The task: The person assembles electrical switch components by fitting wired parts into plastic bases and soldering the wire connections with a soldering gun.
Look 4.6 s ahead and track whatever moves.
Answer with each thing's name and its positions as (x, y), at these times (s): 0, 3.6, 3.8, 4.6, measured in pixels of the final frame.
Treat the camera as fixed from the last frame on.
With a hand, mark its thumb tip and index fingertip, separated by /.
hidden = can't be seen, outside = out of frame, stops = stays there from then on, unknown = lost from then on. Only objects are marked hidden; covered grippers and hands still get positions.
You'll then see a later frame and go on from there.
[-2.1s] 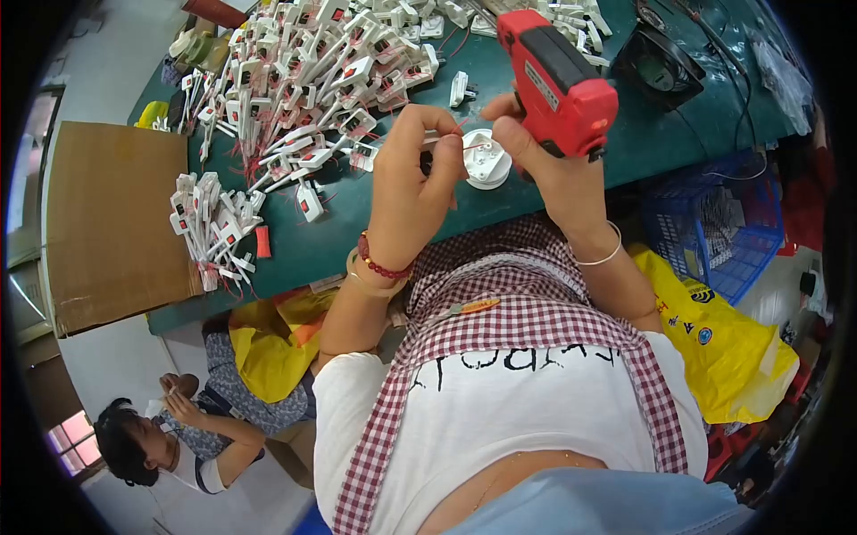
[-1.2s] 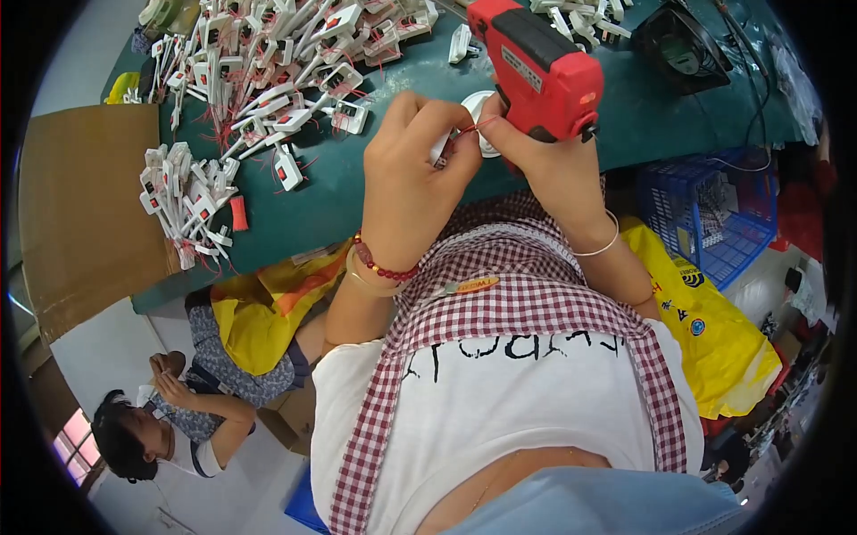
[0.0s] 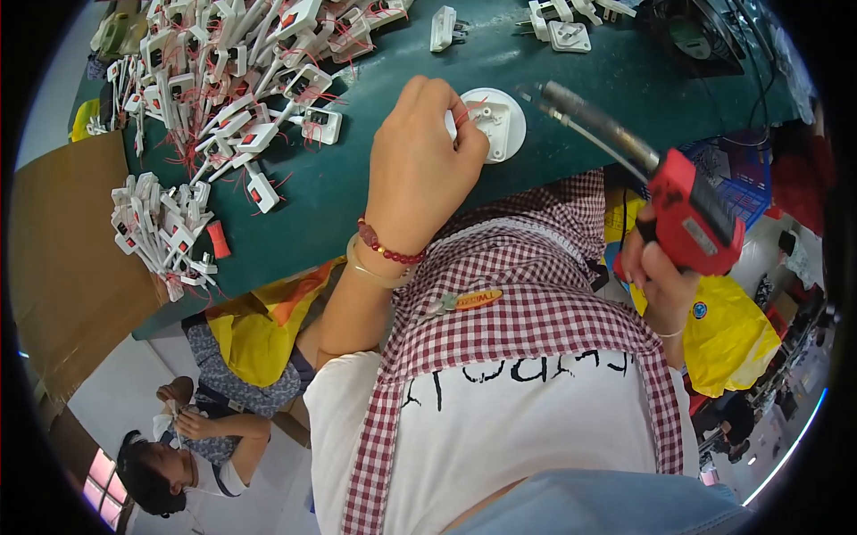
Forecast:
red and black soldering gun: (688, 211) (644, 238) (665, 249) (596, 145)
right hand: (647, 249)/(643, 203) (598, 266)/(597, 259) (608, 273)/(617, 234) (540, 173)/(533, 119)

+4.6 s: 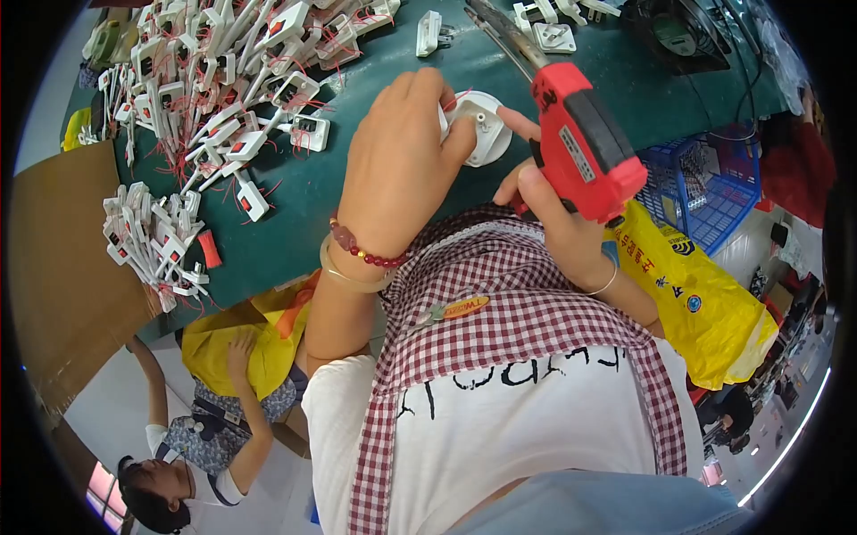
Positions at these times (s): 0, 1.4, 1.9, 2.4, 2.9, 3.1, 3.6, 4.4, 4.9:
red and black soldering gun: (581, 142) (683, 203) (676, 200) (678, 205) (674, 203) (679, 207) (681, 206) (608, 118) (612, 88)
white switch housing with stem and red wires: (443, 120) (443, 148) (444, 149) (444, 148) (443, 148) (441, 147) (437, 146) (430, 143) (414, 103)
white square plug base: (478, 131) (478, 131) (478, 131) (478, 131) (478, 131) (478, 131) (478, 131) (478, 131) (474, 107)
left hand: (458, 121)/(442, 110) (467, 137)/(456, 135) (465, 140)/(458, 137) unknown
right hand: (526, 171)/(518, 119) (648, 253)/(643, 197) (642, 244)/(640, 186) (639, 253)/(637, 204) (639, 253)/(637, 199) (642, 253)/(641, 200) (642, 256)/(640, 205) (571, 148)/(547, 108) (567, 123)/(544, 78)

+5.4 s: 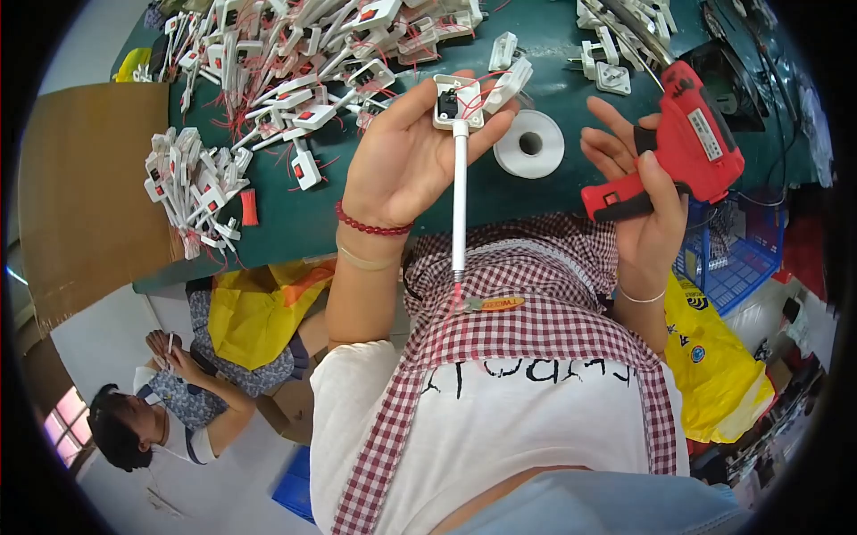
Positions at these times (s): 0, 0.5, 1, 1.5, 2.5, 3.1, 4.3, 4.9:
red and black soldering gun: (691, 139) (712, 166) (737, 191) (743, 218) (734, 210) (744, 181) (643, 110) (638, 106)
white switch housing with stem and red wires: (458, 103) (149, 160) hidden hidden hidden hidden hidden hidden
white switch housing with stem and red wires: (371, 78) (371, 78) (371, 78) (371, 78) (365, 81) (363, 20) (501, 135) (497, 143)
white square plug base: (502, 52) (502, 52) (502, 52) (510, 93) (531, 145) stops
left hand: (422, 79)/(485, 73) (159, 158)/(148, 149) (246, 87)/(229, 69) (506, 116)/(539, 72) (360, 82)/(353, 58) (354, 23)/(390, 3) (482, 87)/(543, 116) (491, 98)/(540, 142)
right hand: (647, 153)/(641, 113) (673, 174)/(667, 136) (705, 197)/(700, 160) (712, 221)/(710, 189) (703, 215)/(699, 181) (696, 191)/(694, 145) (566, 144)/(582, 95) (564, 132)/(585, 87)

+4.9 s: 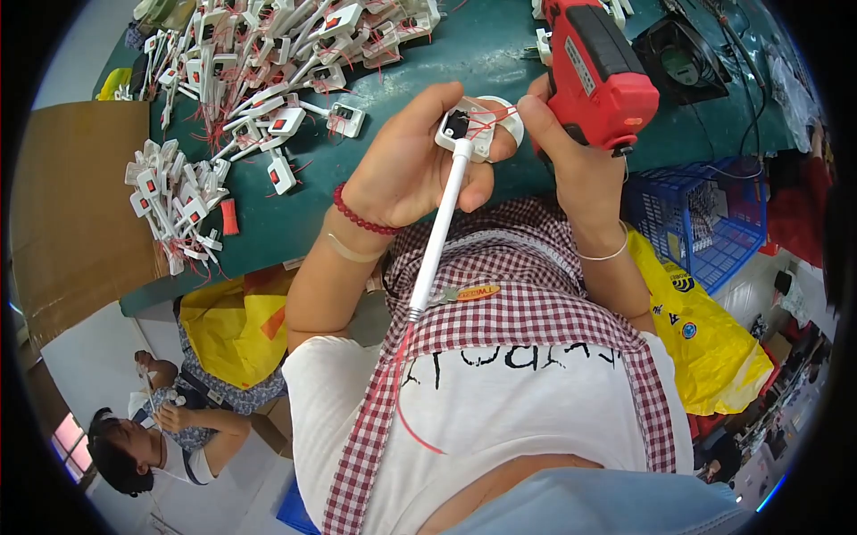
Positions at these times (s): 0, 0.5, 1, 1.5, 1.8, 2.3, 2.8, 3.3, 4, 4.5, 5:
red and black soldering gun: (595, 76) (589, 69) (577, 81) (575, 83) (654, 167) (644, 221) (649, 229) (646, 220) stops
white switch housing with stem and red wires: (465, 130) (464, 134) (439, 120) (454, 130) (460, 126) (468, 126) (473, 131) stops
left hand: (451, 83)/(502, 120) (451, 90)/(500, 115) (458, 99)/(472, 109) (472, 126)/(466, 117) (473, 124)/(464, 116) (478, 122)/(470, 113) stops
right hand: (523, 108)/(541, 64) (525, 101)/(537, 68) (501, 120)/(505, 121) (513, 114)/(516, 111) (601, 191)/(607, 153) (601, 251)/(604, 216) (604, 259)/(609, 222) (592, 262)/(596, 236) (598, 255)/(600, 248) (594, 260)/(603, 231) (592, 266)/(598, 241)

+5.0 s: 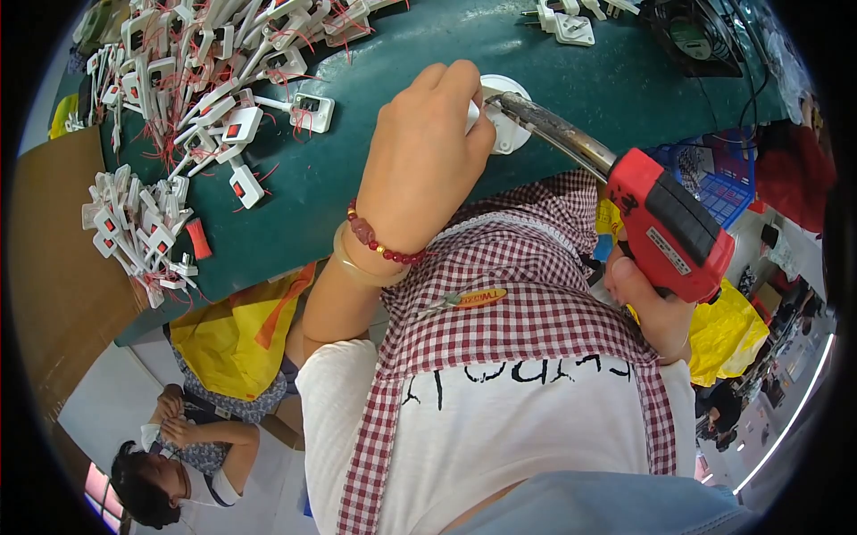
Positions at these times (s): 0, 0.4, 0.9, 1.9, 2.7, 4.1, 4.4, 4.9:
red and black soldering gun: (667, 225) (706, 224) (673, 158) (619, 128) (616, 133) (696, 197) (705, 199) (699, 195)
white switch housing with stem and red wires: (473, 115) (472, 113) (469, 113) (461, 101) (482, 131) (479, 140) stops
left hand: (475, 109)/(465, 101) (475, 109)/(465, 100) (473, 108)/(465, 100) (473, 93)/(456, 64) (495, 111)/(487, 104) (489, 128)/(481, 123) stops
right hand: (610, 272)/(615, 244) (650, 254)/(653, 204) (625, 188)/(619, 144) (569, 159)/(555, 115) (567, 163)/(554, 119) (661, 244)/(658, 183) stops

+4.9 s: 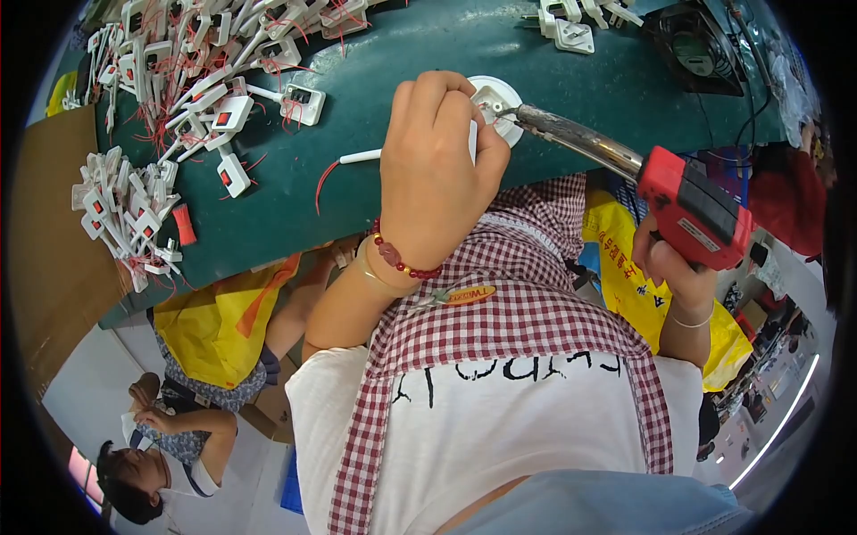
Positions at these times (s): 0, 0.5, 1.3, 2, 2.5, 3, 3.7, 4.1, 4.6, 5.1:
red and black soldering gun: (691, 210) (690, 208) (693, 213) (696, 218) (704, 218) (692, 215) (722, 217) (726, 214) (741, 193) (738, 186)
white switch housing with stem and red wires: (471, 140) (471, 142) (473, 144) (474, 146) (474, 147) (473, 148) (471, 147) (469, 151) (529, 164) (175, 171)
white square plug base: (493, 108) (493, 108) (493, 108) (493, 108) (493, 108) (493, 108) (493, 108) (492, 117) (564, 138) hidden
left hand: (477, 124)/(472, 120) (480, 124)/(472, 119) (481, 130)/(475, 122) (481, 132)/(475, 125) (483, 133)/(477, 125) (483, 133)/(477, 125) (480, 133)/(476, 123) (486, 151)/(477, 131) (523, 189)/(536, 188) (184, 142)/(154, 142)
right hand: (652, 252)/(652, 193) (651, 250)/(649, 194) (653, 256)/(652, 212) (655, 261)/(656, 217) (661, 261)/(667, 201) (651, 260)/(652, 209) (684, 255)/(677, 204) (694, 244)/(681, 202) (711, 219)/(694, 177) (705, 207)/(690, 165)

